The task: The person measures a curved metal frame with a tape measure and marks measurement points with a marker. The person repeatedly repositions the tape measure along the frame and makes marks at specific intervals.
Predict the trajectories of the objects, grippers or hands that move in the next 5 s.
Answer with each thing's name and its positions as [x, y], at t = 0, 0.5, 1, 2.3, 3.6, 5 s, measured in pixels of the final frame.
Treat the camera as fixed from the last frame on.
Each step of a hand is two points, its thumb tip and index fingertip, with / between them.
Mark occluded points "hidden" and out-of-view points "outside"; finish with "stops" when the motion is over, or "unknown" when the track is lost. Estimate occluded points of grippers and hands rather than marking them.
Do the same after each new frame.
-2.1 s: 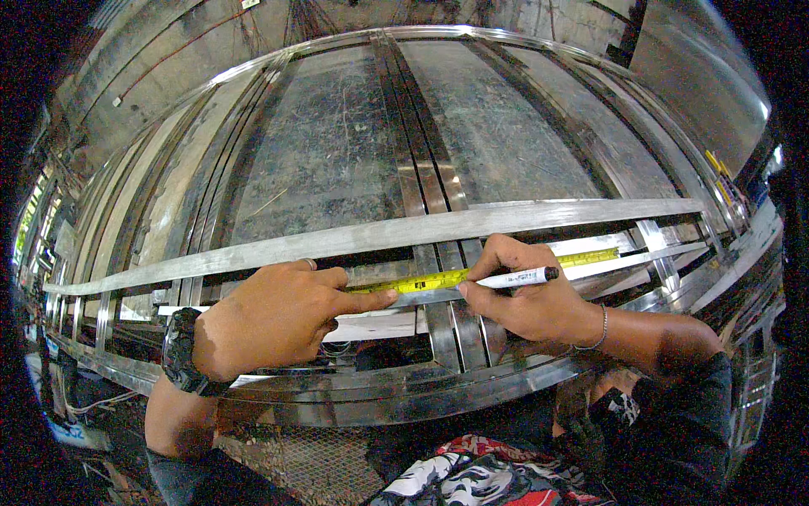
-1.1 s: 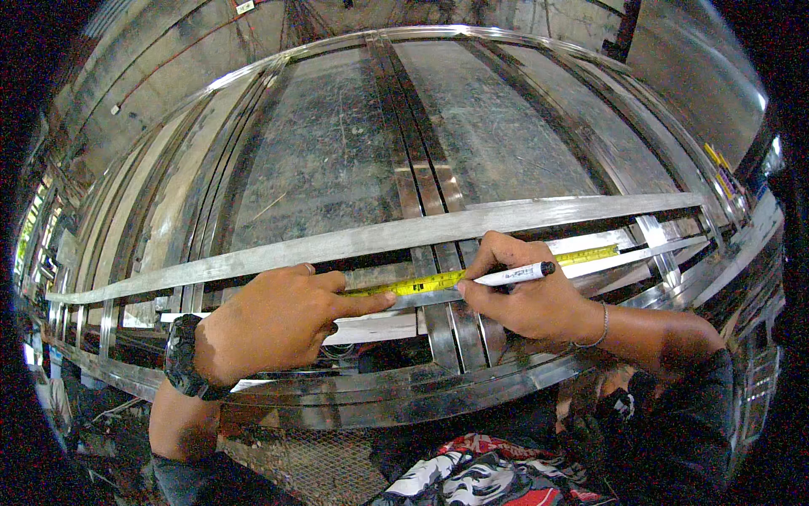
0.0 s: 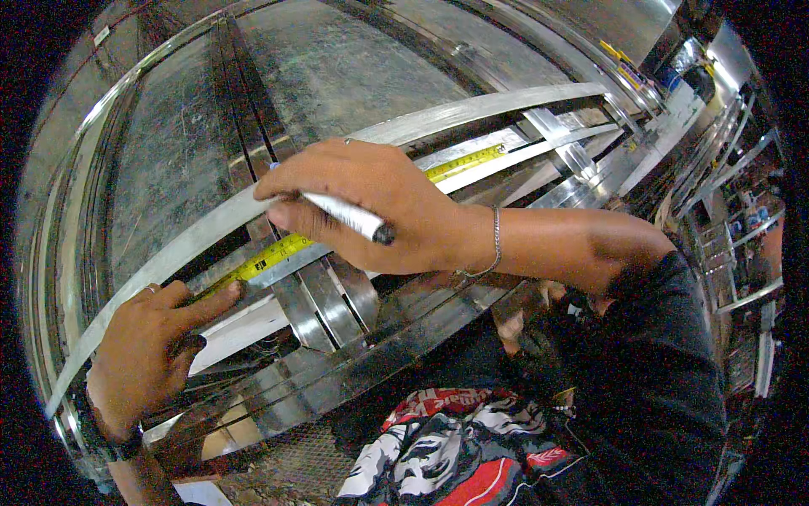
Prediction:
white marker with black end: [336, 207] [351, 206] [356, 209] [356, 212] [359, 191] [347, 237]
left hand: [189, 347]/[229, 292] [195, 342]/[242, 291] [198, 341]/[243, 288] [198, 341]/[244, 289] [201, 338]/[247, 289] [206, 337]/[255, 286]
right hand: [279, 218]/[267, 199] [333, 221]/[306, 200] [338, 228]/[311, 205] [335, 229]/[315, 207] [321, 206]/[312, 193] [300, 268]/[317, 249]

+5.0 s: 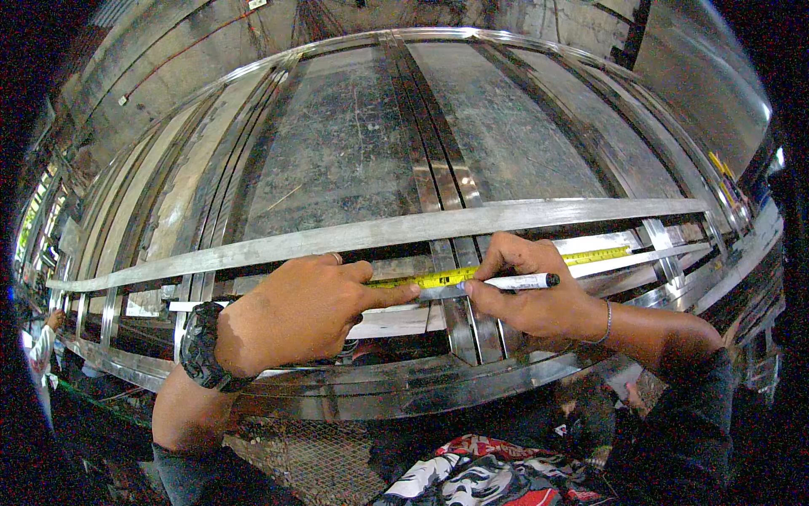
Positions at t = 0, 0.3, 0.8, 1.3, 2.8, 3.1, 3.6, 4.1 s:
yellow tape measure: [449, 277] [448, 278] [446, 276] [524, 227] [523, 224] [535, 243] [523, 245] [519, 247]
white marker with black end: [513, 282] [513, 282] [531, 223] [464, 282] [445, 279] [455, 304] [443, 321] [438, 334]
left hand: [350, 316]/[419, 292] [350, 318]/[413, 293] [317, 330]/[367, 303] [301, 293]/[358, 270] [314, 288]/[374, 262] [307, 301]/[370, 270] [315, 297]/[371, 276] [328, 303]/[371, 284]
right hand: [468, 292]/[486, 283] [467, 288]/[484, 281] [493, 215]/[496, 193] [441, 307]/[471, 262] [441, 306]/[450, 260] [445, 313]/[452, 276] [434, 336]/[445, 299] [428, 360]/[447, 309]

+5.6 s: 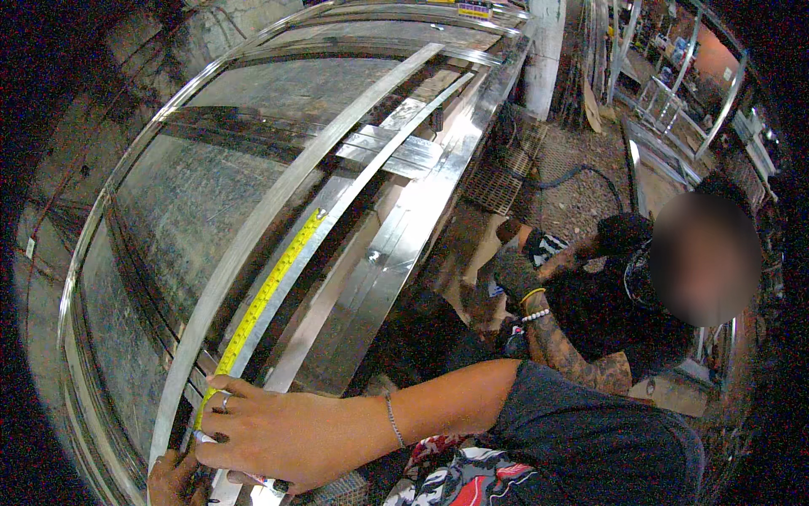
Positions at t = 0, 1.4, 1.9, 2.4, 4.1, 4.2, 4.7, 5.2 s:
yellow tape measure: [248, 323] [249, 322] [247, 323] [249, 325] [247, 330] [247, 330] [248, 329] [238, 356]
white marker with black end: [243, 471] [244, 470] [246, 467] [247, 468] [250, 470] [250, 469] [257, 462] [272, 462]
left hand: [195, 482]/[197, 452] [194, 481]/[196, 452] [195, 482]/[196, 449] [197, 478]/[198, 448] [196, 484]/[197, 450] [199, 484]/[197, 448] [203, 479]/[201, 445] [215, 483]/[210, 442]
right hand: [256, 480]/[227, 461] [263, 481]/[226, 458] [271, 479]/[222, 454] [251, 474]/[218, 454] [250, 478]/[223, 459] [250, 477]/[223, 460] [261, 475]/[227, 454] [271, 473]/[219, 455]

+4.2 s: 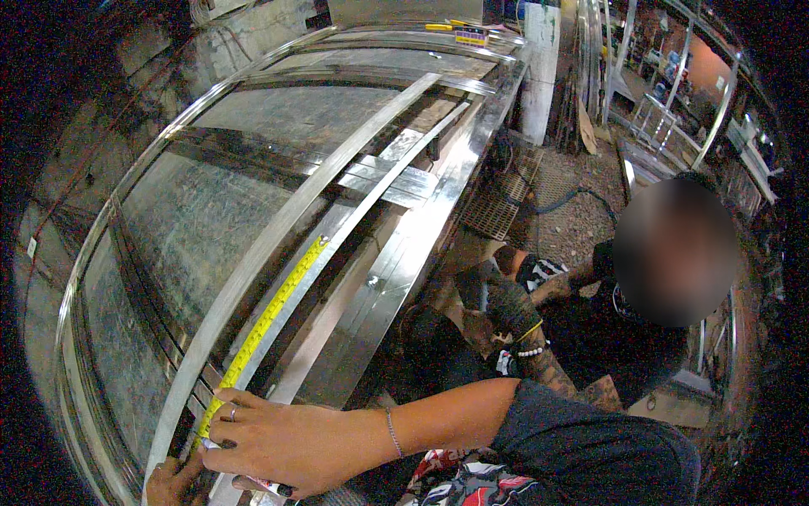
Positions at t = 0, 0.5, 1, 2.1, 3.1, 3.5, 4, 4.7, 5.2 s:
yellow tape measure: [250, 347] [252, 346] [241, 370] [251, 344] stops
white marker with black end: [250, 478] [257, 472] [273, 471] [252, 477] [256, 476] [256, 477] [253, 475] [249, 479] [245, 476]
right hand: [250, 487]/[225, 468] [261, 484]/[228, 463] [272, 483]/[221, 463] [255, 487]/[232, 470] [259, 485]/[230, 466] [259, 490]/[230, 469] [250, 488]/[226, 465] [244, 489]/[225, 467] [241, 497]/[226, 470]

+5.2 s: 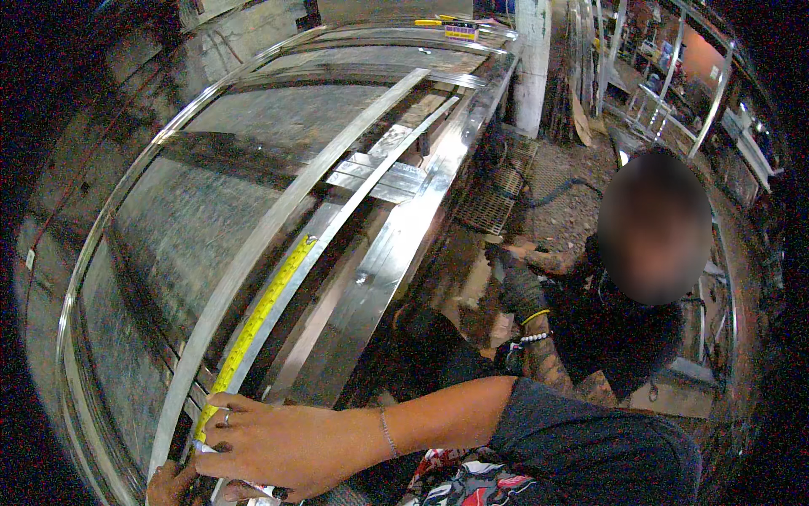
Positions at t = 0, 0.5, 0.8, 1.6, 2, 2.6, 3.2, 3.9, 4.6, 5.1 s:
yellow tape measure: [243, 342] [254, 332] [246, 342] [241, 362] [219, 399] [224, 403] [221, 411] stops
white marker with black end: [240, 479] [281, 437] [483, 272] [382, 304] [263, 326] [253, 312] [258, 322] stops
left hand: [198, 490]/[196, 465] [200, 489]/[200, 457] [196, 486]/[201, 452] [207, 486]/[209, 448] [211, 486]/[213, 446] [213, 492]/[210, 449] [218, 493]/[211, 447] [221, 494]/[214, 459] stops
right hand: [237, 500]/[221, 473] [234, 441]/[203, 409] [448, 252]/[460, 239] [315, 281]/[285, 254] [246, 347]/[227, 336] [244, 343]/[228, 332] [258, 353]/[239, 345] [270, 350]/[243, 343] stops

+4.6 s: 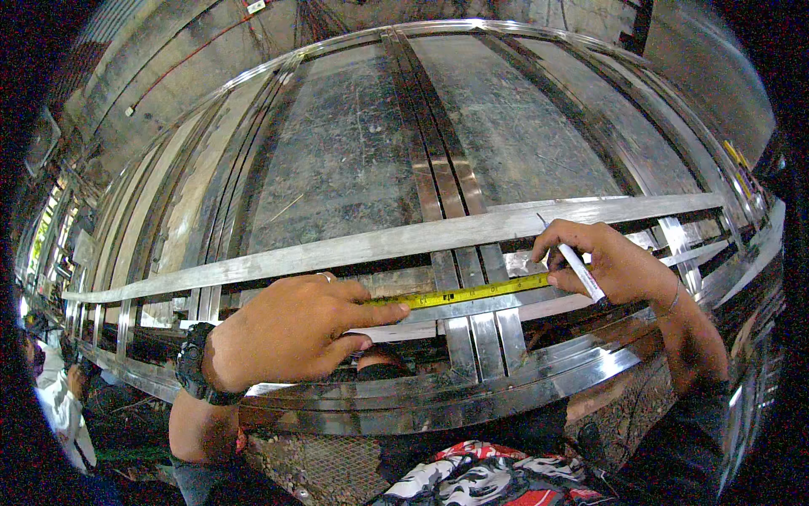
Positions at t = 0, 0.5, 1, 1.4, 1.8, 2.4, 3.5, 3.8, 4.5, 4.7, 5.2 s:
yellow tape measure: [470, 293] [471, 295] [472, 294] [472, 294] [472, 294] [478, 292] [445, 299] [445, 300] [445, 298] [446, 298] [483, 291]
white marker with black end: [575, 264] [575, 267] [577, 267] [578, 265] [577, 266] [618, 234] [501, 314] [501, 316] [501, 313] [504, 308] [597, 217]
right hand: [556, 286]/[540, 261] [554, 286]/[539, 260] [553, 285]/[538, 257] [558, 287]/[542, 259] [553, 283]/[540, 256] [555, 250]/[540, 224] [456, 324]/[470, 319] [456, 327]/[470, 320] [456, 325]/[472, 318] [458, 314]/[473, 308] [547, 202]/[536, 179]

